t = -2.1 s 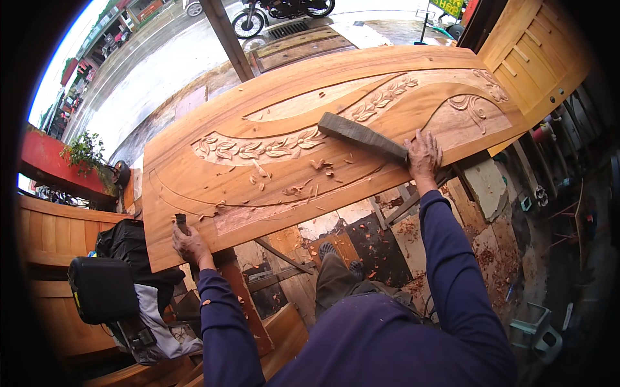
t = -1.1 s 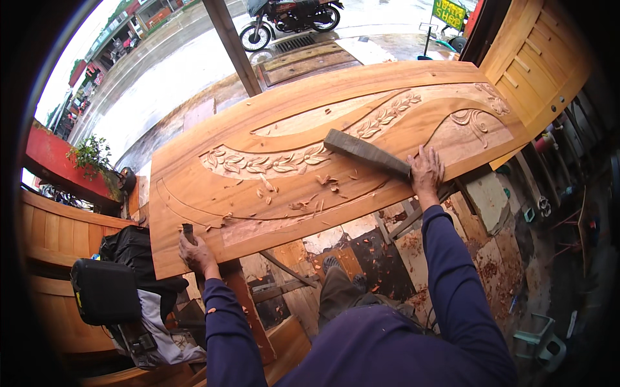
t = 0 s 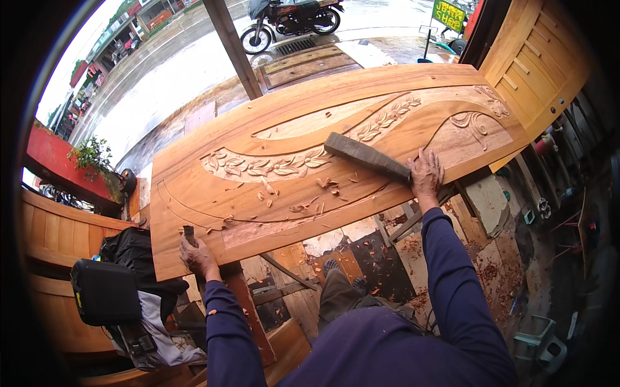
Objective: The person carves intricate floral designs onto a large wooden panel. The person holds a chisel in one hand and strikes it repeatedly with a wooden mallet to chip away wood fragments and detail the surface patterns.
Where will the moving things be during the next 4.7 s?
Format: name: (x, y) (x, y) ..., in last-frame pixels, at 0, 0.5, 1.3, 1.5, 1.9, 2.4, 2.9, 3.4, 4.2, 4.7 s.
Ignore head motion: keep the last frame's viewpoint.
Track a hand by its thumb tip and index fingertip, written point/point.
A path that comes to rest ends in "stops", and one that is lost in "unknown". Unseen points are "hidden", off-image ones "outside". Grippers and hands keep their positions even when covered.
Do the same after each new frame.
dark wooden mallet: (367, 157) (367, 157) (367, 157) (367, 157) (367, 157) (367, 157) (367, 157) (367, 157) (361, 156) (362, 138)
wood-handled steel chisel: (191, 238) (191, 238) (191, 238) (191, 238) (189, 240) (193, 240) (195, 242) (195, 246) (195, 246) (185, 218)

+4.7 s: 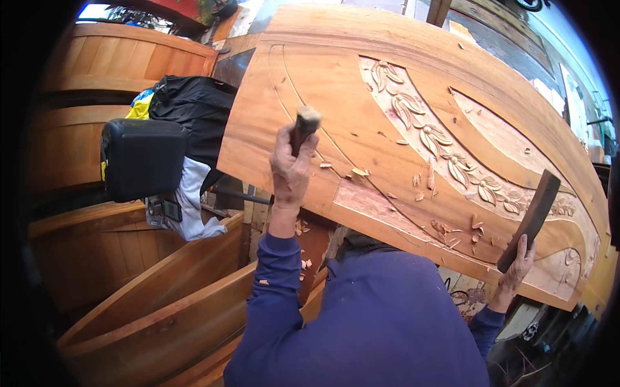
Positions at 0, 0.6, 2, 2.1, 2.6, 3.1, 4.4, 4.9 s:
dark wooden mallet: (531, 221) (518, 201) (392, 85) (411, 68) (469, 57) (388, 83) (462, 73) (486, 70)
wood-handled steel chisel: (300, 138) (353, 115) (360, 126) (358, 126) (364, 127) (360, 125) (357, 118) (352, 121)
left hand: (316, 136)/(304, 131) (379, 99)/(376, 98) (391, 105)/(384, 109) (391, 106)/(384, 110) (394, 106)/(388, 109) (391, 107)/(383, 111) (386, 96)/(376, 104) (377, 96)/(372, 101)
right hand: (522, 237)/(521, 234) (483, 223)/(499, 214) (430, 118)/(418, 80) (441, 108)/(435, 65) (446, 84)/(457, 52) (427, 115)/(422, 68) (451, 129)/(475, 83) (462, 82)/(485, 55)

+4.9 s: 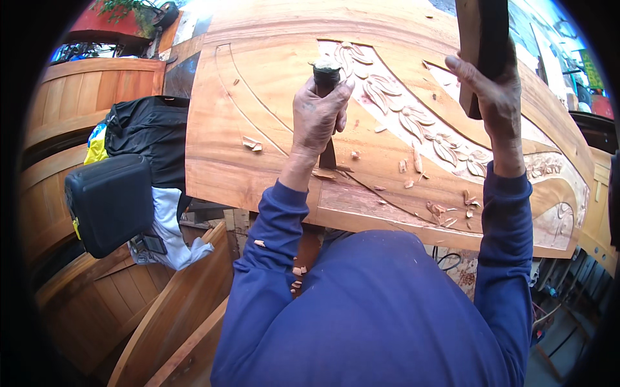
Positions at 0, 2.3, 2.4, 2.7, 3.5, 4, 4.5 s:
dark wooden mallet: (482, 48) (413, 78) (391, 95) (441, 83) (381, 85) (442, 112) (468, 122)
wood-handled steel chisel: (326, 116) (354, 136) (347, 139) (333, 116) (338, 132) (268, 153) (260, 216)
left hand: (352, 83)/(345, 89) (389, 119)/(378, 122) (386, 119)/(375, 123) (372, 88)/(362, 97) (378, 113)/(367, 115) (286, 121)/(284, 128) (245, 216)/(236, 209)
right hand: (452, 61)/(473, 28) (424, 137)/(424, 87) (422, 143)/(415, 94) (429, 129)/(449, 83) (416, 127)/(403, 79) (426, 152)/(447, 111) (450, 149)/(459, 127)

